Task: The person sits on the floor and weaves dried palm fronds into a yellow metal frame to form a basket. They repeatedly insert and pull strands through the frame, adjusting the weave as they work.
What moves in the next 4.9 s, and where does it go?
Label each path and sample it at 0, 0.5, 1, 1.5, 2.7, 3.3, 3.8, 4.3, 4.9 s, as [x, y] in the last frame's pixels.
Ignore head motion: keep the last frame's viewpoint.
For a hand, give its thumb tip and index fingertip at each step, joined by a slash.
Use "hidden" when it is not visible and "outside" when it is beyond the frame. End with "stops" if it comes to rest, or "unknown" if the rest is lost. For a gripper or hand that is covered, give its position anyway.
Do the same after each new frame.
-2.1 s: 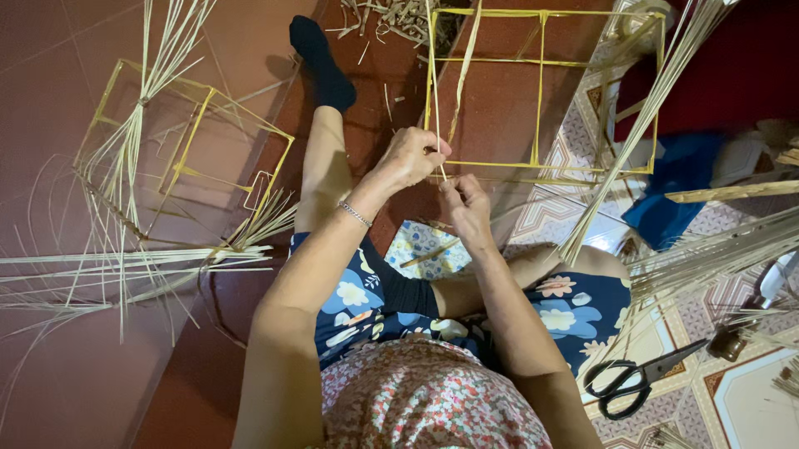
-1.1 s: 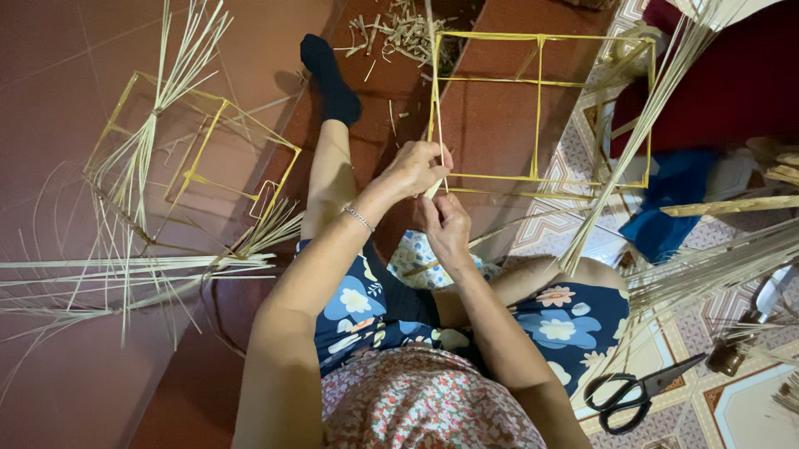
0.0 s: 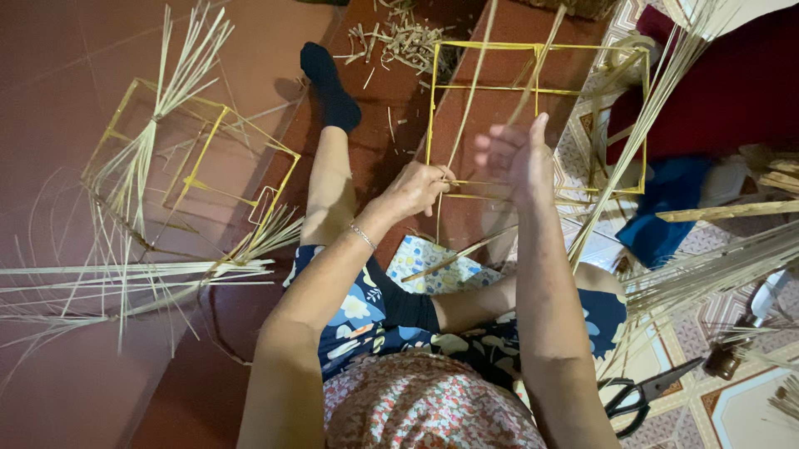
bundle of thin pale strands: [643, 125] [643, 125] [643, 125] [643, 125] [621, 98] [594, 69] [604, 89] [634, 101] [607, 133]
flat dried palm strip: [531, 87] [458, 195] [499, 183] [469, 194] [517, 219] stops
thin pale strand: [472, 94] [449, 96] [460, 95] [453, 102] [481, 88] stops
thin pale strand: hidden hidden hidden hidden hidden [545, 41] [549, 56] [482, 50] [476, 75]
left hand: [449, 185]/[454, 184] [446, 187]/[454, 166] [451, 187]/[458, 177] [451, 184]/[456, 180] [499, 163]/[500, 156] [544, 110]/[539, 115] [547, 37]/[549, 41] outside [476, 105]/[474, 104]
right hand: [542, 123]/[505, 146] [466, 197]/[462, 204] [527, 131]/[504, 128] [468, 201]/[470, 200] [552, 209]/[547, 208] [527, 218]/[523, 213] [535, 217]/[531, 213] [564, 204]/[565, 194] [474, 215]/[486, 194]

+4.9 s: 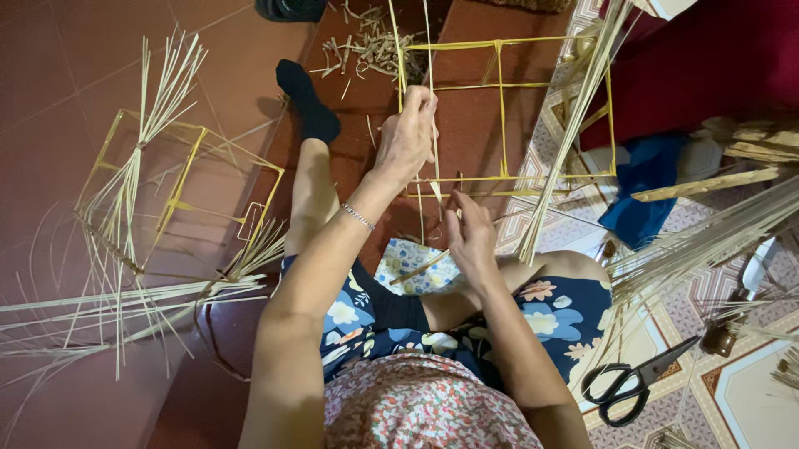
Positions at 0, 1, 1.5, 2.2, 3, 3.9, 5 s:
flat dried palm strip: [438, 196] [430, 197] [458, 157] [437, 132] [436, 191] [427, 186] [463, 194]
thin pale strand: [431, 75] [425, 91] [405, 93] [442, 96] [410, 101] [449, 95] [463, 98]
left hand: [435, 105]/[433, 103] [434, 159]/[434, 166] [437, 171]/[431, 160] [431, 175]/[433, 177] [433, 175]/[433, 169] [421, 182]/[431, 179] [430, 186]/[436, 170]
right hand: [450, 212]/[458, 190] [445, 202]/[447, 215] [494, 116]/[470, 124] [439, 200]/[442, 200] [448, 194]/[444, 197] [456, 164]/[458, 154] [494, 141]/[469, 146]

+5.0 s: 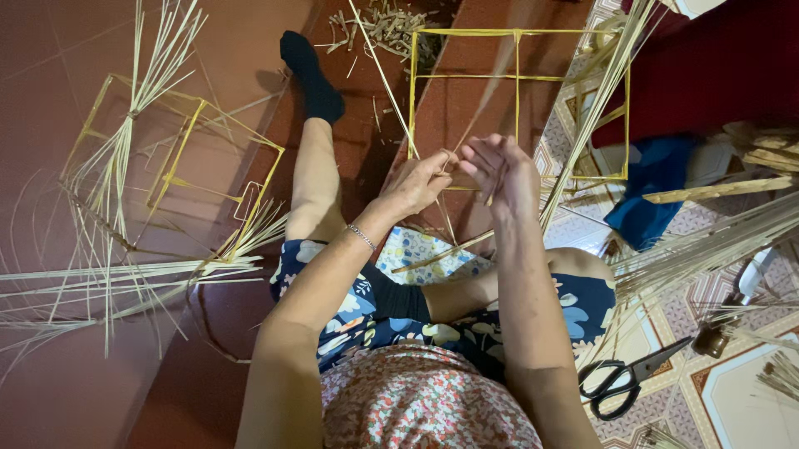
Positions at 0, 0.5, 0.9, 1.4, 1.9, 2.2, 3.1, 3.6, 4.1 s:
bundle of thin pale strands: [589, 118] [589, 118] [589, 118] [585, 123] [574, 83] [545, 64] [554, 66] [573, 74] [605, 90]
flat dried palm strip: [491, 190] [459, 182] [466, 183] [494, 187] stops
thin pale strand: [489, 90] [466, 88] [466, 92] [431, 78] [426, 67] stops
thin pale strand: hidden hidden hidden hidden hidden hidden [477, 47] [447, 35] [458, 62]
left hand: [446, 178]/[452, 163] [449, 174]/[454, 177] [447, 165]/[447, 170] [443, 165]/[442, 168] [458, 153]/[455, 148] [531, 130]/[526, 124] [512, 127]/[508, 129] [442, 25]/[444, 28] [458, 101]/[458, 103]
right hand: [514, 137]/[489, 140] [467, 185]/[471, 179] [462, 201]/[467, 201] [546, 182]/[541, 185] [532, 187]/[525, 186] [523, 189]/[515, 190] [528, 188]/[522, 181] [540, 186]/[534, 186] [574, 178]/[590, 170]

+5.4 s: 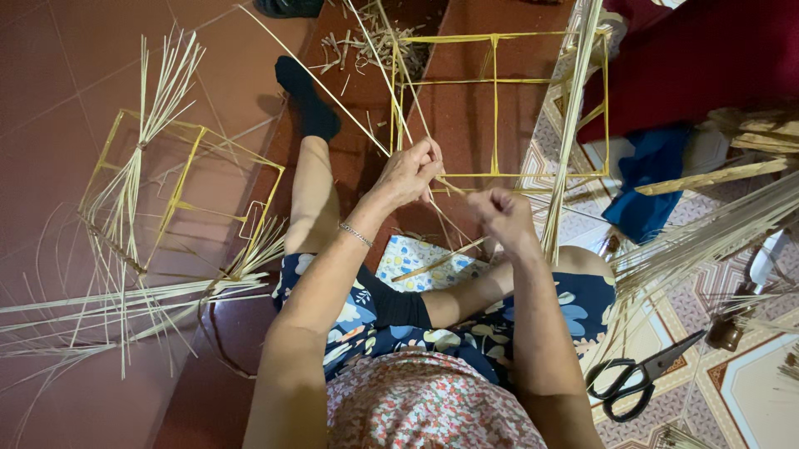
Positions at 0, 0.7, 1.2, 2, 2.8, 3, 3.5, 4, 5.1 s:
flat dried palm strip: [457, 190] [494, 118] [471, 127] [449, 191] [458, 173] [453, 171] [442, 185] [453, 168] [465, 182]
thin pale strand: [413, 94] [442, 92] [443, 93] [412, 93] [442, 91] [462, 93] [466, 96] [466, 94] [419, 70]
left hand: [441, 164]/[436, 163] [440, 174]/[450, 167] [445, 172]/[446, 172] [444, 179]/[445, 171] [442, 185]/[445, 166] [445, 182]/[449, 167] [444, 182]/[448, 185] [443, 183]/[454, 164] [455, 167]/[452, 154]
right hand: [474, 194]/[475, 204] [516, 149]/[487, 155] [451, 198]/[455, 195] [445, 196]/[450, 201] [473, 161]/[474, 157] [468, 153]/[470, 149] [455, 197]/[468, 188] [470, 158]/[469, 153] [466, 198]/[470, 199]

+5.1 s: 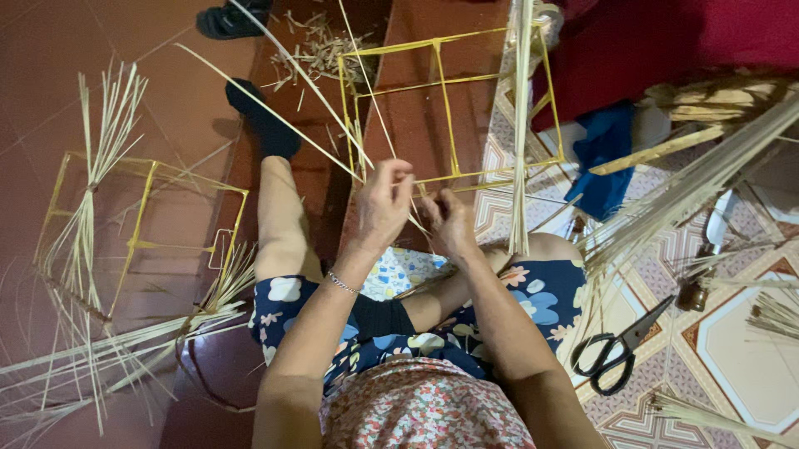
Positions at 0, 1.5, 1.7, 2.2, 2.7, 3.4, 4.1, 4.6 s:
bundle of thin pale strands: [521, 112] [231, 181] [271, 174] [281, 165] [282, 169] [278, 170] [268, 171] [268, 176]
left hand: [413, 176]/[408, 164] [286, 207]/[283, 208] [316, 205]/[314, 207] [325, 197]/[330, 197] [317, 189]/[320, 194] [318, 193]/[323, 188] [305, 191]/[301, 188] [301, 185]/[308, 188]
right hand: [430, 203]/[434, 204] [418, 215]/[420, 216] [406, 231]/[408, 223] [412, 231]/[411, 226] [416, 236]/[412, 229] [406, 237]/[402, 225] stops

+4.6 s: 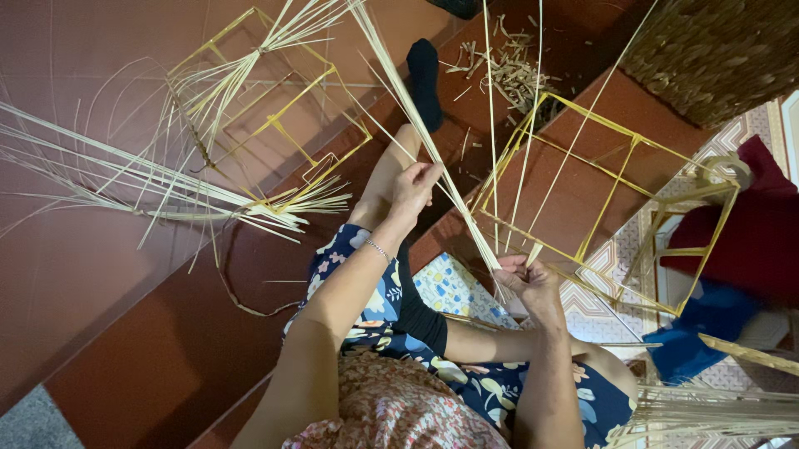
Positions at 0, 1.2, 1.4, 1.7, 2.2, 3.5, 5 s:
bundle of thin pale strands: [428, 143] [438, 141] [436, 141] [433, 142] [434, 142] [464, 179] [464, 179]
pair of thin pale strands: [387, 133] [387, 128] [387, 132] [384, 137] [393, 126] [420, 140] [428, 127]
left hand: [438, 168]/[438, 173] [428, 169]/[429, 165] [429, 171]/[421, 157] [431, 172]/[419, 149] [430, 162]/[433, 163] [425, 139]/[427, 137] [506, 185]/[513, 184]
right hand: [498, 274]/[500, 263] [501, 269]/[504, 261] [501, 270]/[504, 261] [501, 272]/[502, 262] [501, 273]/[503, 262] [524, 261]/[514, 256] [526, 264]/[516, 266]

